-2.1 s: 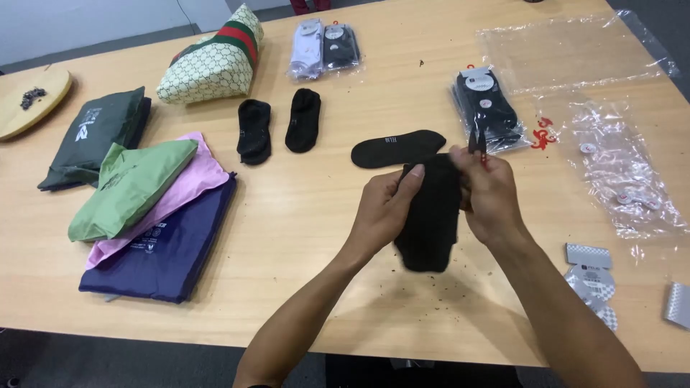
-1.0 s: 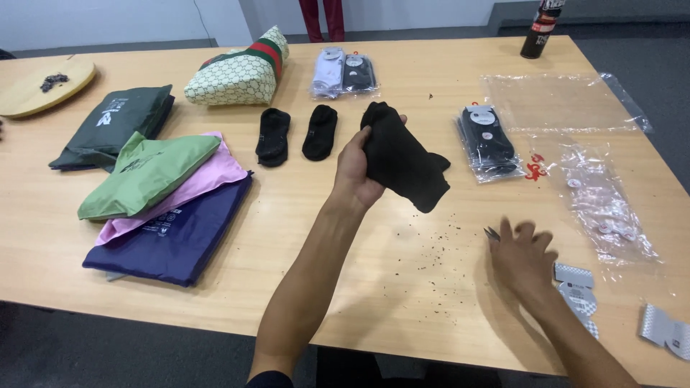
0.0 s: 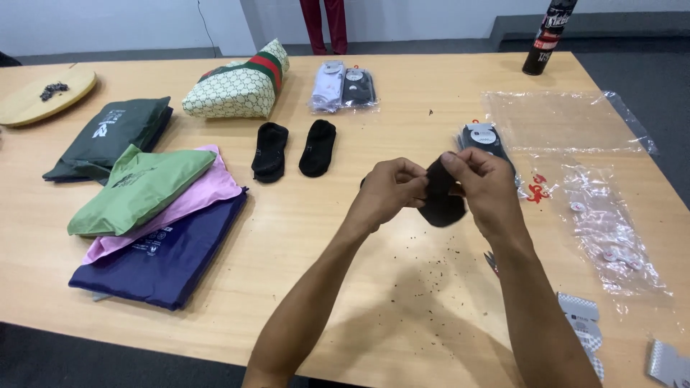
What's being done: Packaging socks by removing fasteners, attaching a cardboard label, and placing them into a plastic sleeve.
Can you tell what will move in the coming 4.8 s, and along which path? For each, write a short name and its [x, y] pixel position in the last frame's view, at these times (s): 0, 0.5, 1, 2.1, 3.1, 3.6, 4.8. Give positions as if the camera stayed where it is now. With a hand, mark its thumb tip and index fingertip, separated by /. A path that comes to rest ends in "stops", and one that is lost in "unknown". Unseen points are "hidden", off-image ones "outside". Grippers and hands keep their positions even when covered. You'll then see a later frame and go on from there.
black ankle sock: [441, 194] [430, 172] [429, 178] [423, 182] [413, 178] [456, 179] [436, 193]
left hand: [430, 183]/[425, 177] [403, 153]/[396, 154] [416, 175]/[423, 168] [403, 176]/[406, 161] [401, 171]/[411, 164] [391, 168]/[384, 164] [434, 175]/[436, 163]
right hand: [443, 157]/[444, 171] [438, 159]/[438, 163] [425, 184]/[436, 166] [428, 174]/[422, 166] [451, 169]/[445, 166] [499, 138]/[492, 143] [460, 158]/[461, 144]

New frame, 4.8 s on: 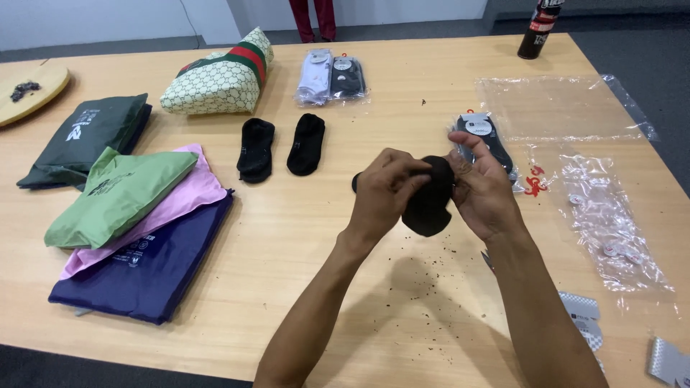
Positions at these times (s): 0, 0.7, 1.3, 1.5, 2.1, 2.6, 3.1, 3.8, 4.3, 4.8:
black ankle sock: [429, 195] [409, 201] [413, 191] [416, 192] [384, 149] [428, 185] [441, 190] [427, 177] [428, 170] [424, 164]
left hand: [427, 177]/[428, 164] [414, 164]/[410, 150] [388, 152]/[399, 158] [410, 168]/[402, 172] [342, 132]/[326, 131] [438, 192]/[422, 143] [432, 215]/[422, 188] [389, 196]/[386, 180] [369, 150]/[375, 157] [371, 157]/[373, 162]
right hand: [454, 158]/[455, 141] [435, 162]/[429, 165] [436, 153]/[428, 165] [431, 152]/[430, 155] [437, 166]/[438, 140] [462, 147]/[449, 135] [474, 134]/[479, 142] [474, 142]/[473, 149] [489, 143]/[483, 157] [482, 145]/[482, 151]

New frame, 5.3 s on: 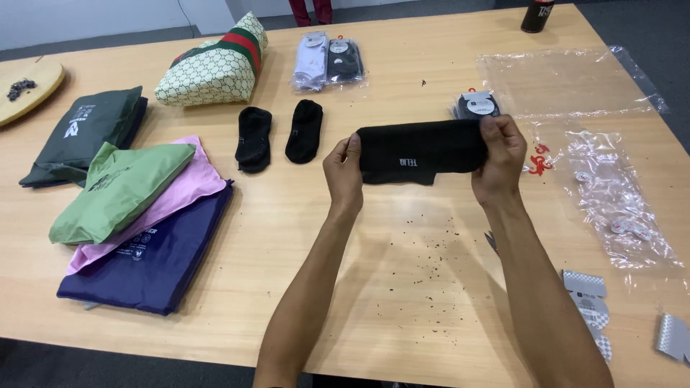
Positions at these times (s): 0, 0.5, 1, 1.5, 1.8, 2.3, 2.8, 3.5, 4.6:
black ankle sock: [420, 148] [407, 156] [407, 162] [388, 187] [413, 201] [415, 196] [363, 145] [331, 161] [356, 217]
left hand: [355, 138]/[361, 137] [349, 133]/[355, 135] [351, 120]/[354, 112] [413, 132]/[397, 127] [394, 136]/[382, 119] [409, 158]/[402, 129] [341, 122]/[330, 92] [300, 125]/[299, 117] [292, 194]/[283, 194]
right hand: [486, 115]/[484, 130] [445, 134]/[460, 128] [438, 172]/[434, 147] [391, 194]/[418, 117] [431, 141]/[437, 126] [425, 144]/[433, 117] [387, 179]/[390, 156] [384, 181]/[381, 176] [402, 232]/[397, 202]

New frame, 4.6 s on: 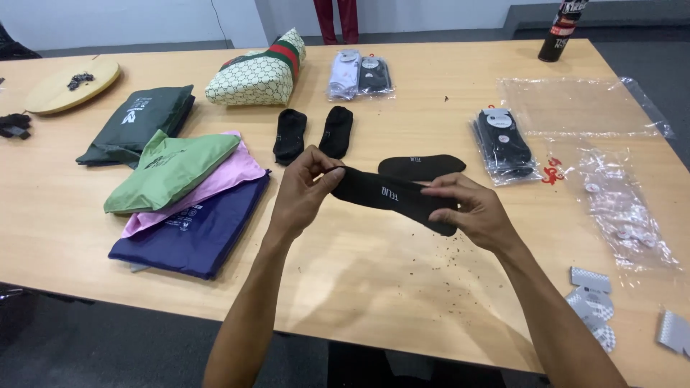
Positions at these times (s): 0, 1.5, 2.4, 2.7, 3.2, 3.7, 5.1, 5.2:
black ankle sock: [392, 197] [429, 159] [414, 168] [421, 155] [458, 198] [448, 222] [469, 202] [463, 180]
black ankle sock: [420, 167] [420, 167] [420, 167] [432, 139] [535, 134] [564, 220] [534, 182] [547, 145]
grey cardboard sock label: [591, 320] [591, 320] [591, 320] [591, 320] [591, 320] [591, 320] [523, 157] [509, 142]
left hand: [341, 171]/[333, 171] [386, 150]/[383, 152] [391, 166]/[377, 167] [408, 140]/[399, 138] [453, 120]/[455, 138] [441, 181]/[449, 183] [465, 166]/[479, 177] [466, 144]/[465, 164]
right hand: [430, 215]/[428, 189] [473, 143]/[476, 137] [425, 173]/[436, 159] [438, 160]/[446, 141] [497, 142]/[476, 160] [626, 240]/[622, 248] [534, 153]/[528, 136] [497, 149]/[506, 120]

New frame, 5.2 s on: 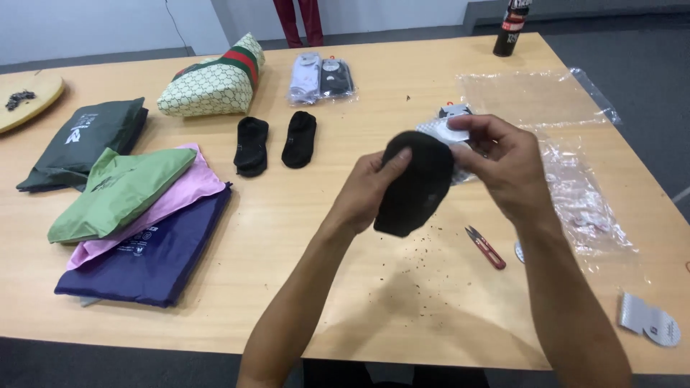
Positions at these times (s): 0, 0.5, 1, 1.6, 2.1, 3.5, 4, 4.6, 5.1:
black ankle sock: [415, 184] [374, 161] [370, 164] [378, 181] [391, 185] [378, 203] [331, 198] [387, 221] [360, 202]
black ankle sock: [413, 188] [363, 152] [355, 150] [370, 169] [386, 175] [376, 198] [328, 194] [373, 219] [330, 203]
grey cardboard sock label: [450, 145] [410, 129] [411, 132] [398, 139] [405, 149] [376, 164] [321, 164] [373, 177] [347, 165]
clear plastic sleeve: [582, 199] [582, 199] [582, 199] [582, 199] [582, 199] [582, 199] [560, 188] [456, 119] [353, 112]
small round sticker: hidden hidden hidden hidden hidden hidden hidden [497, 158] [383, 159]
left hand: [414, 148]/[417, 167] [376, 125]/[380, 141] [376, 134]/[380, 131] [386, 141]/[394, 131] [387, 141]/[404, 132] [366, 152]/[369, 148] [312, 155]/[323, 155] [372, 167]/[395, 171] [347, 154]/[358, 164]
right hand: [447, 150]/[453, 120] [420, 122]/[431, 108] [417, 131]/[415, 110] [397, 141]/[401, 121] [405, 151]/[404, 139] [375, 162]/[370, 161] [554, 188]/[577, 187] [500, 150]/[503, 136] [389, 160]/[389, 146]

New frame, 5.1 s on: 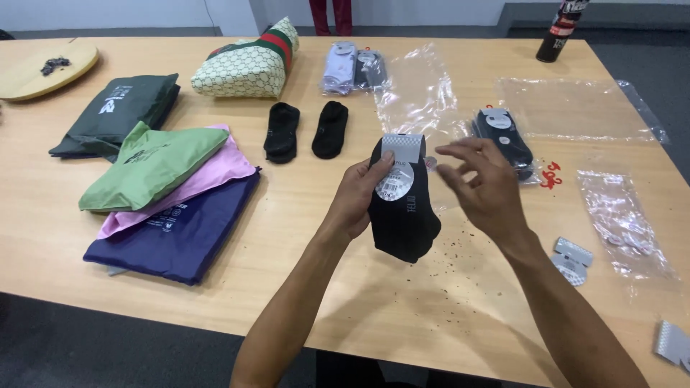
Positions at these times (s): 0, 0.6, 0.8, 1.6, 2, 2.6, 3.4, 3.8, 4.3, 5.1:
black ankle sock: [402, 205] [372, 204] [368, 195] [358, 185] [364, 186] [376, 188] [468, 182] [460, 229] [415, 225] [470, 233]
black ankle sock: [400, 208] [370, 207] [366, 198] [356, 188] [362, 189] [374, 192] [465, 185] [460, 232] [415, 228] [470, 237]
grey cardboard sock label: [398, 166] [357, 159] [357, 163] [343, 145] [345, 146] [358, 148] [469, 140] [436, 201] [388, 202] [434, 216]
clear plastic sleeve: [418, 113] [395, 145] [380, 134] [414, 206] [414, 206] [414, 206] [414, 206] [414, 206] [364, 199] [365, 201]
small round sticker: [430, 163] [396, 157] [394, 157] [415, 164] [371, 197] [376, 197] [474, 197] [468, 222] [420, 217] [475, 224]
left hand: [395, 154]/[404, 166] [356, 153]/[365, 165] [356, 154]/[363, 165] [332, 139]/[332, 123] [331, 143]/[332, 132] [348, 144]/[345, 133] [413, 157]/[392, 163] [417, 232]/[387, 207] [371, 240]/[360, 221] [394, 242]/[388, 245]
right hand: [437, 165]/[438, 150] [392, 156]/[395, 155] [393, 155]/[395, 155] [414, 159]/[416, 161] [370, 196]/[375, 191] [368, 196]/[371, 193] [475, 155]/[469, 175] [446, 210]/[449, 216] [401, 207]/[404, 213] [447, 216]/[454, 221]

